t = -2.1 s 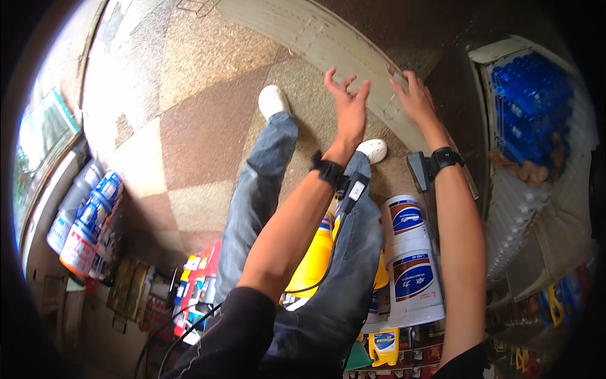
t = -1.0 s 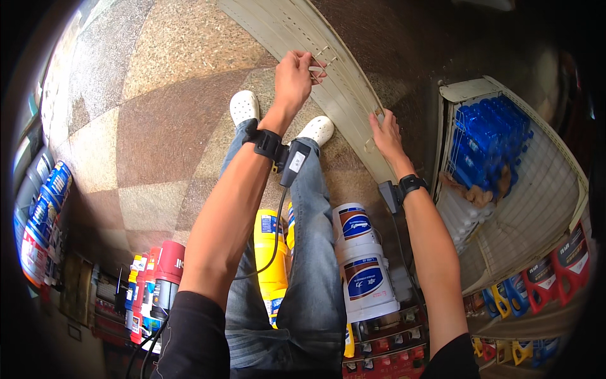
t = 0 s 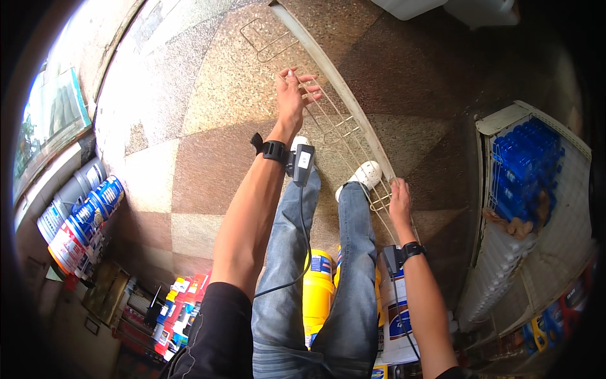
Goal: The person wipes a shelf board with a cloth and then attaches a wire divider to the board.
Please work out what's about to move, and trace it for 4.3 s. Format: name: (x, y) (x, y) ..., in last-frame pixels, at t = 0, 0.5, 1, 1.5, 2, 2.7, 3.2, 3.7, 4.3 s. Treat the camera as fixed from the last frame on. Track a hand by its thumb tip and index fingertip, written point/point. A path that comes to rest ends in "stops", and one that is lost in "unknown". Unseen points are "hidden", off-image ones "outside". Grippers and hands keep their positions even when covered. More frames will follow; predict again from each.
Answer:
long cream metal shelf board: (352, 108) (373, 122) (381, 122) (391, 119) (391, 115) (389, 115) (382, 108) (389, 121) (401, 129)
long wire divider: (339, 130) (351, 124) (367, 122) (381, 116) (383, 109) (379, 110) (375, 111) (379, 104) (400, 120)
left hand: (292, 70)/(297, 71) (310, 57)/(323, 62) (342, 49)/(337, 48) (359, 45)/(354, 46) (363, 43)/(358, 40) (346, 39)/(361, 55) (341, 42)/(356, 57) (361, 42)/(362, 50) (396, 96)/(396, 101)
right hand: (393, 182)/(394, 179) (394, 187)/(398, 182) (402, 182)/(404, 178) (396, 179)/(420, 165) (396, 180)/(430, 162) (401, 175)/(424, 160) (408, 170)/(421, 161) (437, 168)/(424, 160) (446, 157)/(427, 155)

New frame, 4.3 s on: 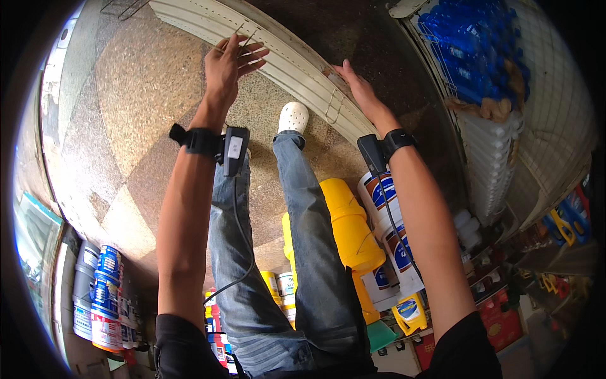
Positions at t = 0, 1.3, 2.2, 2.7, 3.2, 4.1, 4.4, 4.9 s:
long cream metal shelf board: (279, 59) (286, 71) (314, 88) (316, 82) (316, 76) (315, 85) (313, 84) (319, 73)
long wire divider: (260, 53) (267, 73) (316, 111) (311, 87) (329, 76) (323, 103) (311, 97) (295, 99)
left hand: (236, 35)/(248, 38) (216, 48)/(232, 46) (317, 86)/(327, 68) (317, 68)/(317, 52) (329, 42)/(314, 36) (312, 38)/(306, 29) (322, 52)/(311, 41) (335, 40)/(333, 23)
right hand: (346, 61)/(332, 69) (358, 104)/(354, 96) (343, 108)/(347, 101) (389, 169)/(392, 176) (397, 135)/(390, 131) (390, 145)/(382, 141) (383, 152)/(374, 148) (368, 146)/(360, 143)

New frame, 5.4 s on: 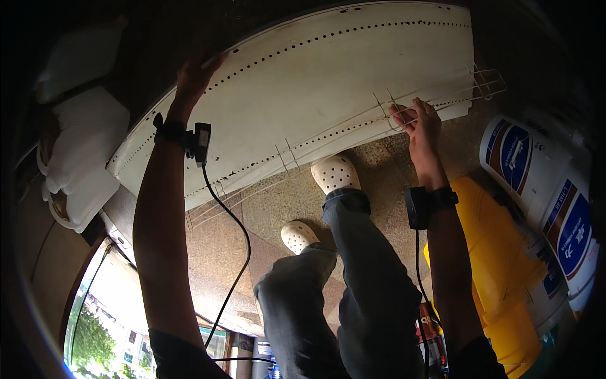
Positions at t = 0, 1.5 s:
long cream metal shelf board: (298, 95) (264, 101)
long wire divider: (288, 159) (278, 126)
left hand: (225, 56)/(218, 54) (205, 182)/(207, 168)
right hand: (418, 101)/(413, 103) (410, 60)/(433, 57)

